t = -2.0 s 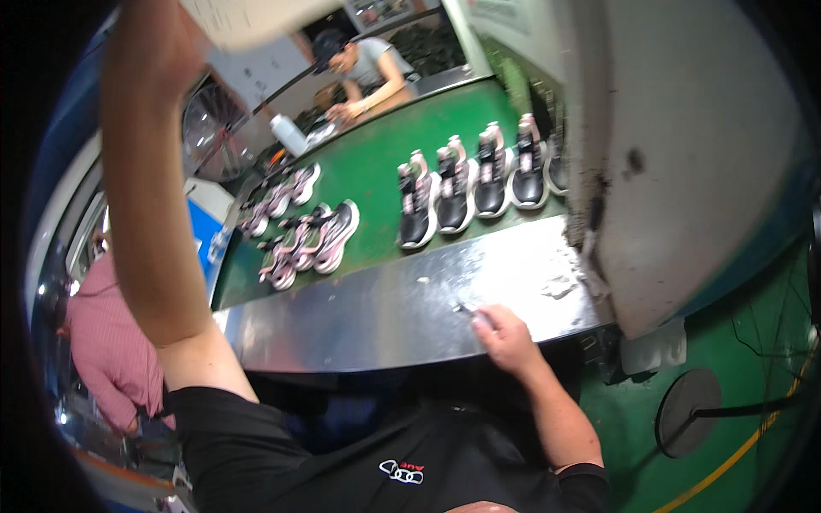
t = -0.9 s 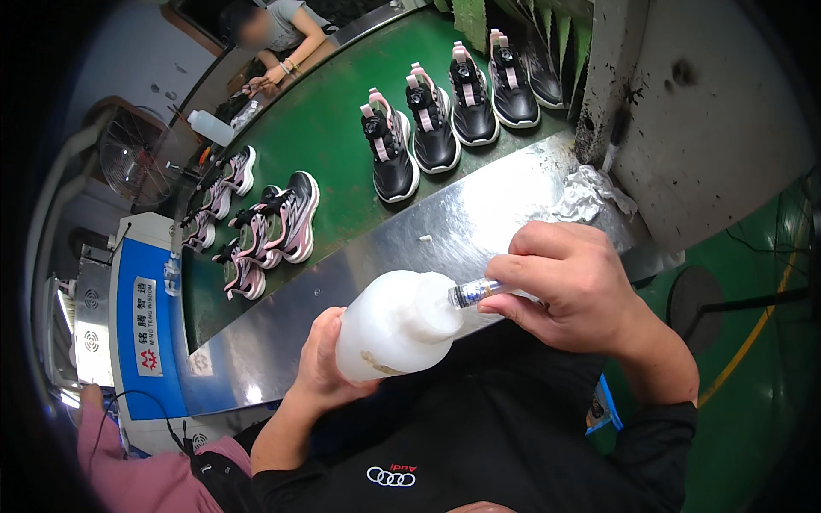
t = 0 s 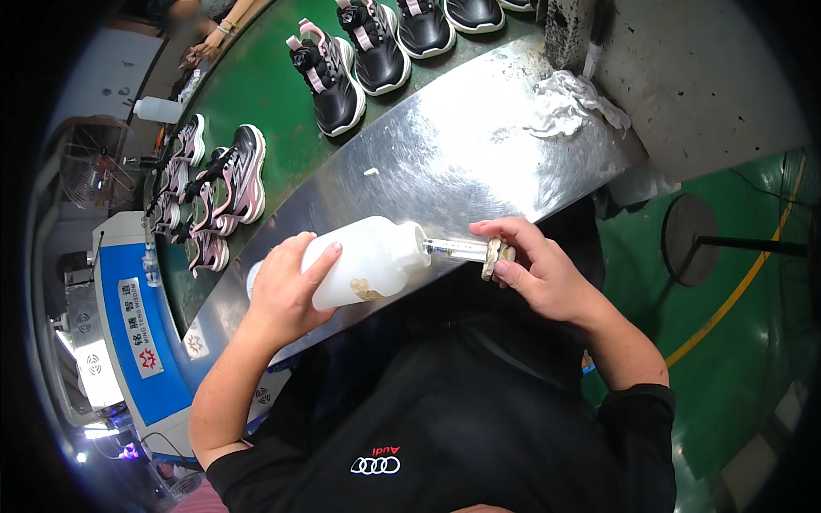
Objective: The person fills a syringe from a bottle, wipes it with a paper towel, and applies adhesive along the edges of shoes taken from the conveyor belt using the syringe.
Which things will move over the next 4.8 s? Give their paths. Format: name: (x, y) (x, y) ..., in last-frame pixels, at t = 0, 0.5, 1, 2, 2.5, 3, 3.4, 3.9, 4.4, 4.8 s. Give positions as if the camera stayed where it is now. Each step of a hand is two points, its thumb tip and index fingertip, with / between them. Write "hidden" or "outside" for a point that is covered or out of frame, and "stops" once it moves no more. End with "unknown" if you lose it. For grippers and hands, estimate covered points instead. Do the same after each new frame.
clear syringe: (464, 251) (468, 284) (466, 287) (462, 295) stops
left hand: (326, 303)/(339, 246) (305, 262)/(377, 255) (301, 251)/(384, 256) (299, 246)/(398, 256) (303, 246)/(401, 258) (311, 255)/(410, 261) (300, 258)/(405, 263) (332, 274)/(384, 221) (357, 289)/(360, 202) (357, 285)/(366, 201)
right hand: (496, 272)/(479, 236) (498, 290)/(501, 284) (491, 297)/(497, 284) (482, 305)/(492, 297) (483, 306)/(493, 298) (485, 301)/(504, 300) (481, 303)/(498, 305) (478, 311)/(465, 286) (476, 310)/(464, 291) (477, 307)/(487, 317)

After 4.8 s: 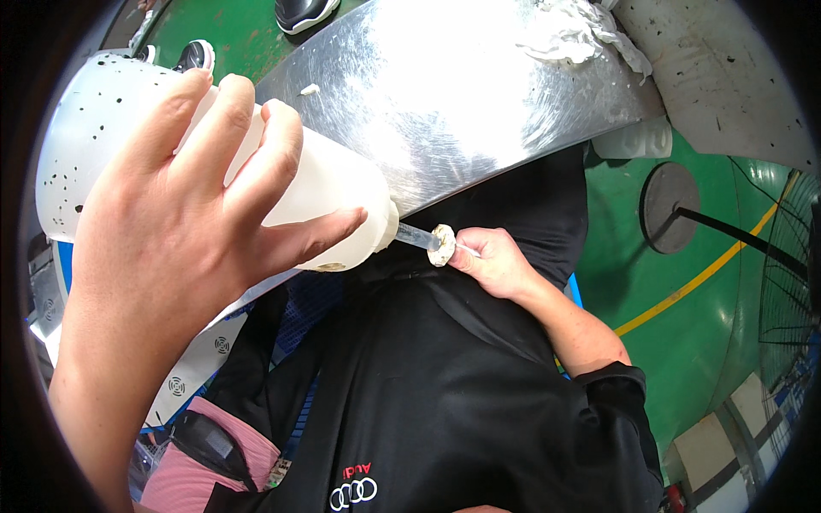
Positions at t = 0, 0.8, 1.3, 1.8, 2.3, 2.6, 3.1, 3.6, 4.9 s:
white plastic bottle: (285, 199) (284, 194) (285, 200) (276, 194) (280, 192) (284, 201) (234, 136) hidden hidden
clear syringe: (426, 241) (426, 239) (425, 237) (426, 238) (427, 237) (428, 243) (487, 203) (506, 165) (517, 180)
left hand: (288, 229)/(293, 111) (207, 201)/(351, 201) (221, 202)/(364, 203) (233, 199)/(369, 196) (234, 198)/(373, 190) (245, 203)/(380, 199) (193, 216)/(150, 113) unknown
right hand: (442, 253)/(453, 263) (443, 253)/(455, 258) (440, 271)/(435, 222) (440, 266)/(435, 230) (445, 253)/(436, 225) (443, 260)/(442, 255) (515, 231)/(497, 225) (507, 203)/(486, 190) (520, 220)/(496, 203)

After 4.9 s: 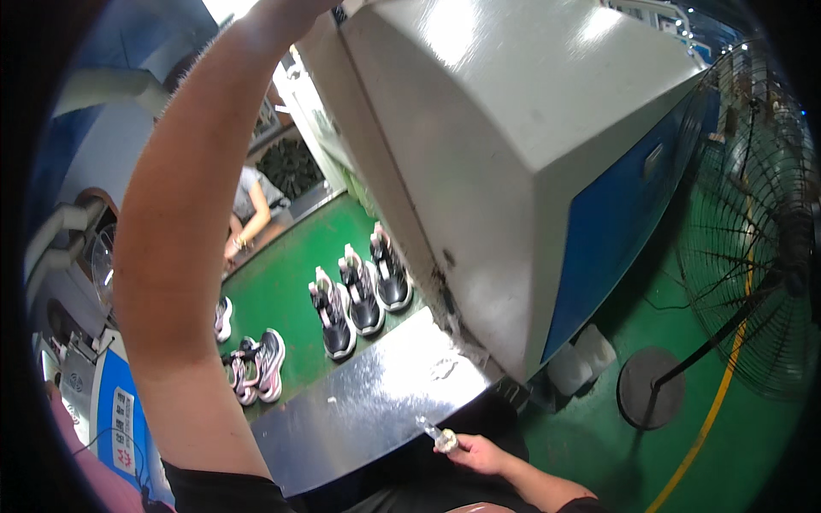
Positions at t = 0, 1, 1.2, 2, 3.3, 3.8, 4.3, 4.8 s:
clear syringe: (439, 436) (329, 443) (335, 449) (365, 468) (358, 465) (356, 449) (307, 434) (303, 442)
crumpled white paper towel: (443, 364) (436, 352) (439, 350) (367, 441) (362, 460) (375, 443) (426, 346) (440, 353)
left hand: outside (321, 439)/(339, 438) (330, 444)/(345, 443) (370, 458)/(381, 459) (355, 473)/(359, 462) (359, 447)/(359, 433) (314, 441)/(311, 427) (305, 449)/(303, 437)
right hand: (442, 455)/(433, 451) (455, 373)/(447, 364) (453, 364)/(448, 358) (375, 450)/(366, 444) (362, 459)/(353, 448) (375, 428)/(371, 418) (422, 355)/(424, 331) (344, 400)/(345, 398)

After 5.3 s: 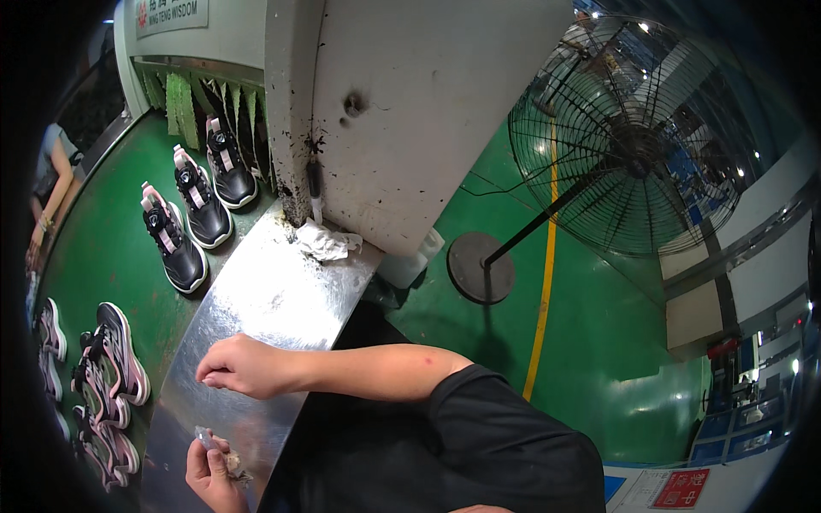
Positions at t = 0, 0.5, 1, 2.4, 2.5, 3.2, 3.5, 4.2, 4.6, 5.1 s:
clear syringe: (218, 454) (270, 407) (262, 403) (185, 393) (183, 389) (198, 330) (206, 330) (216, 335) (223, 340) (302, 341)
small syringe needle tip: (233, 365) (267, 374) (258, 378) (142, 336) (141, 333) (163, 275) (171, 279) (185, 291) (194, 297) (267, 307)
black and pink sneaker: (122, 353) (122, 353) (122, 353) (122, 353) (122, 353) (122, 346) (121, 344) (144, 406) (145, 412) (196, 443)
left hand: (207, 448)/(206, 435) (273, 419)/(271, 406) (270, 413)/(256, 395) (144, 384)/(178, 388) (143, 377)/(176, 383) (143, 376)/(115, 375) (135, 359)/(106, 349) (149, 434)/(116, 410) (155, 443)/(122, 420) (247, 495)/(181, 473)
right hand: (208, 383)/(205, 380) (272, 368)/(262, 366) (267, 372)/(256, 369) (262, 442)/(193, 428) (251, 436)/(190, 425) (230, 371)/(197, 382) (238, 364)/(208, 390) (244, 366)/(216, 394) (248, 374)/(223, 394) (350, 413)/(299, 348)

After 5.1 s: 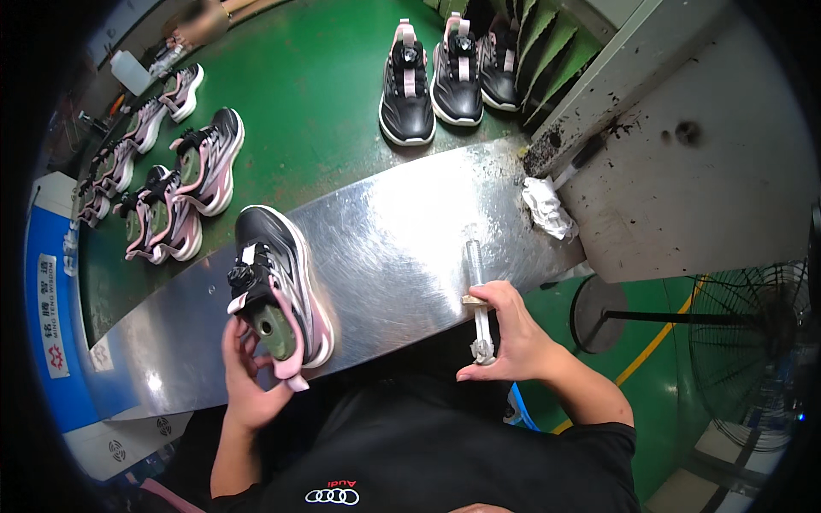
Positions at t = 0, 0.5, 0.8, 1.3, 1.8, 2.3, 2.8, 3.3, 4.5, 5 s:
clear syringe: (477, 285) (473, 294) (484, 304) (356, 330) (314, 338) (323, 334) (343, 328) (365, 336) (415, 373) (403, 362)
small syringe needle tip: (470, 231) (463, 243) (462, 258) (287, 293) (261, 306) (266, 294) (287, 288) (309, 295) (361, 339) (353, 326)
black and pink sneaker: (280, 292) (282, 299) (260, 301) (205, 337) (189, 353) (184, 342) (209, 319) (232, 304) (282, 308) (269, 334)
left hand: (288, 369)/(234, 307) (244, 233)/(246, 236) (236, 251)/(250, 213) (249, 326)/(241, 263) (271, 348)/(248, 281) (252, 335)/(235, 267) (231, 311)/(229, 248) (208, 279)/(246, 237) (202, 251)/(228, 230) (186, 286)/(208, 273)
right hand: (460, 374)/(473, 290) (474, 366)/(467, 299) (488, 392)/(484, 300) (610, 425)/(336, 325) (548, 452)/(282, 336) (540, 463)/(306, 333) (504, 449)/(349, 323) (503, 439)/(367, 328) (525, 446)/(421, 373) (504, 440)/(408, 365)

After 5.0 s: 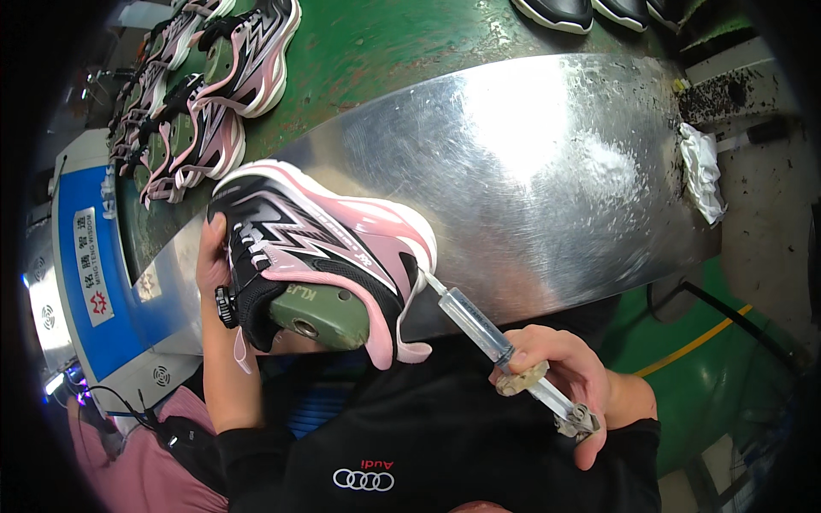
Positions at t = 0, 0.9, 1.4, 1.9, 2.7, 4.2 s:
clear syringe: (498, 349) (465, 357) (469, 417) (551, 481) (571, 457) (625, 344)
small syringe needle tip: (435, 283) (412, 284) (411, 349) (511, 405) (580, 362) (688, 252)
black and pink sneaker: (321, 263) (341, 303) (339, 312) (359, 323) (407, 306) (320, 312)
left hand: (213, 214)/(242, 192) (299, 378)/(304, 318) (361, 406)/(372, 331) (434, 385)/(472, 352) (489, 338)/(512, 296) (386, 384)/(431, 322)
right hand: (584, 474)/(505, 360) (522, 489)/(465, 365) outside/(475, 420) outside/(541, 504) outside/(544, 500) (518, 419)/(602, 383)

